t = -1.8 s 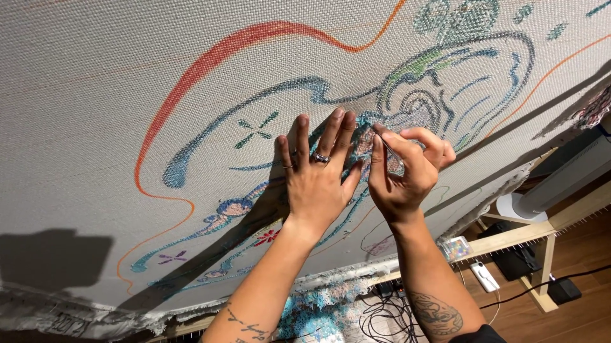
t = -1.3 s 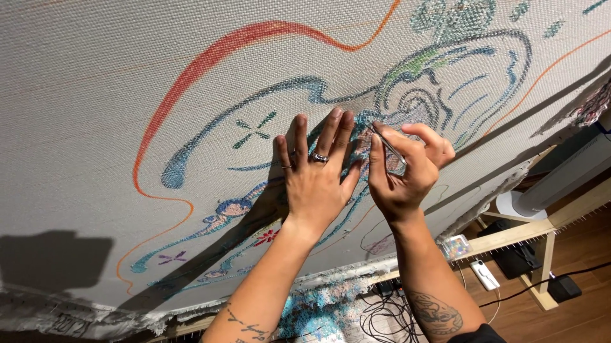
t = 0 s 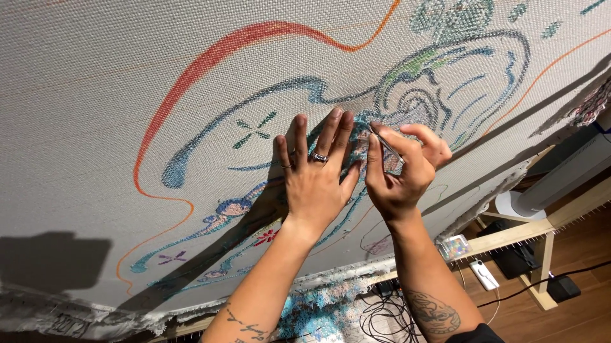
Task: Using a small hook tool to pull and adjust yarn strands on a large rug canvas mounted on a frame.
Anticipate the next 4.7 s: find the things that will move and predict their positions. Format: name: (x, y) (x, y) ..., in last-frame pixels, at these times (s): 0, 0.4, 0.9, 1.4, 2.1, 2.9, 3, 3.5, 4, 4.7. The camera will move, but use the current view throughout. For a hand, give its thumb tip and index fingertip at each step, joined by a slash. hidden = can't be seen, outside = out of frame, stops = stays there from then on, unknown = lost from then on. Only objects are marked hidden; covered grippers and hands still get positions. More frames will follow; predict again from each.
metal tweezers: (387, 146) (387, 147) (381, 150) (387, 150) (383, 148) (389, 147) (390, 149) (390, 144) (406, 144) (392, 147)
right hand: (372, 132)/(380, 131) (375, 134)/(381, 132) (370, 133)/(376, 134) (376, 138)/(384, 137) (371, 135)/(378, 132) (375, 134)/(381, 133) (378, 134)/(385, 132) (375, 134)/(384, 130) (388, 138)/(394, 134) (376, 135)/(384, 131)

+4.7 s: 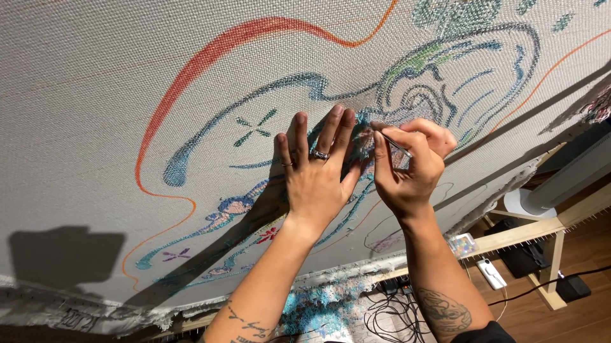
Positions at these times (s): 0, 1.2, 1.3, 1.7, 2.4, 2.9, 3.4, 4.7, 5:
metal tweezers: (393, 144) (417, 150) (401, 148) (390, 158) (394, 154) (395, 156) (410, 141) (463, 149) (469, 153)
turquoise yarn tuft: hidden hidden (364, 128) (357, 141) (360, 137) (358, 140) (378, 156) hidden hidden
left hand: (363, 161)/(356, 116) (364, 160)/(356, 115) (365, 160)/(357, 115) (362, 159)/(355, 115) (359, 162)/(356, 116) (362, 160)/(355, 116) (363, 157)/(366, 153) (380, 174)/(379, 152) (380, 199)/(375, 198)
right hand: (377, 132)/(385, 128) (397, 133)/(407, 133) (383, 136)/(393, 136) (371, 146)/(377, 144) (374, 141)/(381, 138) (374, 146)/(381, 141) (396, 147)/(400, 143) (448, 152)/(454, 145) (452, 153)/(459, 147)

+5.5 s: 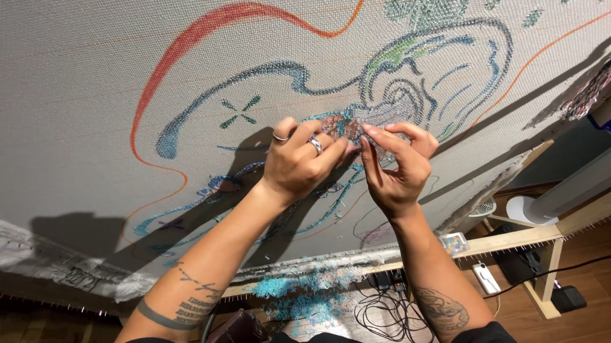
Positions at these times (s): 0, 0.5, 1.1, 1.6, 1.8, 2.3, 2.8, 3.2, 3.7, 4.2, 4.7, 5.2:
metal tweezers: (379, 147) (368, 141) (371, 137) (394, 135) (380, 135) (391, 135) (379, 132) (363, 124) (360, 120) (413, 116) (421, 115) (415, 132)
left hand: (349, 138)/(343, 143) (335, 136)/(346, 125) (337, 125)/(344, 95) (336, 127)/(344, 95) (338, 126)/(345, 94) (336, 127)/(345, 94) (335, 125)/(344, 91) (331, 128)/(344, 91) (335, 131)/(345, 94) (348, 134)/(339, 101) (351, 133)/(340, 122) (357, 140)/(344, 121)
right hand: (361, 134)/(367, 132) (353, 124)/(357, 124) (358, 123)/(362, 124) (385, 119)/(386, 122) (366, 123)/(371, 127) (381, 121)/(384, 120) (370, 120)/(375, 121) (354, 116)/(359, 119) (350, 116)/(359, 115) (397, 109)/(403, 106) (404, 110)/(411, 107) (396, 128)/(403, 123)

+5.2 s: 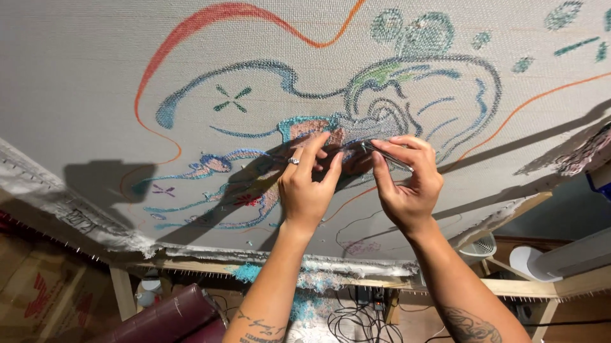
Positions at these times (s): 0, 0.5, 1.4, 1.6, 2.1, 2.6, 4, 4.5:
metal tweezers: (390, 157) (374, 158) (357, 156) (364, 172) (354, 154) (350, 153) (343, 156) (366, 164)
left hand: (339, 155)/(328, 135) (352, 164)/(343, 124) (346, 165)/(336, 122) (344, 167)/(335, 122) (344, 168)/(337, 123) (343, 169)/(335, 125) (344, 169)/(333, 124) (351, 170)/(335, 126)
right hand: (374, 150)/(380, 147) (362, 148)/(366, 147) (349, 142)/(353, 145) (350, 157)/(353, 158) (347, 143)/(350, 145) (341, 141)/(345, 145) (335, 142)/(338, 146) (351, 149)/(358, 152)

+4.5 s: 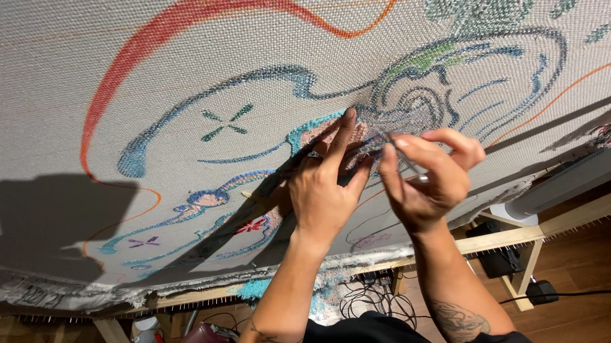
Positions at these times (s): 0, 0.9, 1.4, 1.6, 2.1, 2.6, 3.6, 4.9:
metal tweezers: (406, 158) (384, 150) (399, 160) (389, 152) (392, 157) (448, 158) (431, 170) (410, 164)
pale pink yarn strands: hidden hidden hidden (381, 124) (383, 133) (408, 147) (383, 164) (354, 181)
left hand: (375, 163)/(355, 115) (365, 162)/(352, 109) (373, 164)/(358, 111) (373, 163)/(357, 112) (372, 162)/(358, 112) (372, 148)/(365, 123) (375, 162)/(369, 157) (349, 173)/(354, 170)
right hand: (383, 142)/(394, 144) (367, 135)/(372, 138) (382, 142)/(388, 144) (375, 135)/(376, 141) (376, 140)/(382, 143) (426, 145)/(437, 146) (408, 159)/(418, 159) (395, 158)/(403, 154)

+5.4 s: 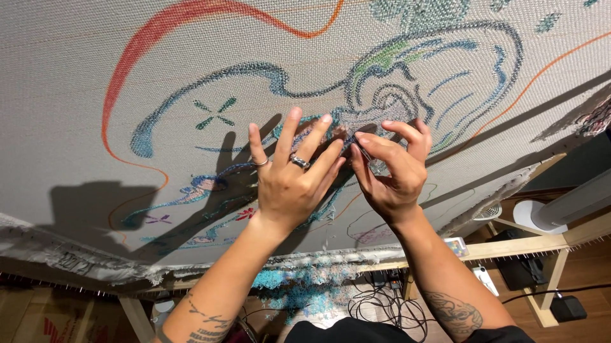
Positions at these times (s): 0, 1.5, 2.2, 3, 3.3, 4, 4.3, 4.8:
metal tweezers: (367, 156) (398, 161) (357, 150) (353, 151) (355, 152) (352, 150) (376, 159) (362, 154)
left hand: (342, 156)/(339, 144) (356, 122)/(352, 121) (347, 152)/(332, 153) (334, 139)/(335, 122) (333, 136)/(338, 115) stops
right hand: (352, 143)/(358, 141) (380, 145)/(387, 145) (345, 143)/(352, 143) (343, 140)/(348, 142) (344, 135)/(347, 141) (342, 136)/(343, 139) (361, 140)/(367, 143) (353, 136)/(356, 139)

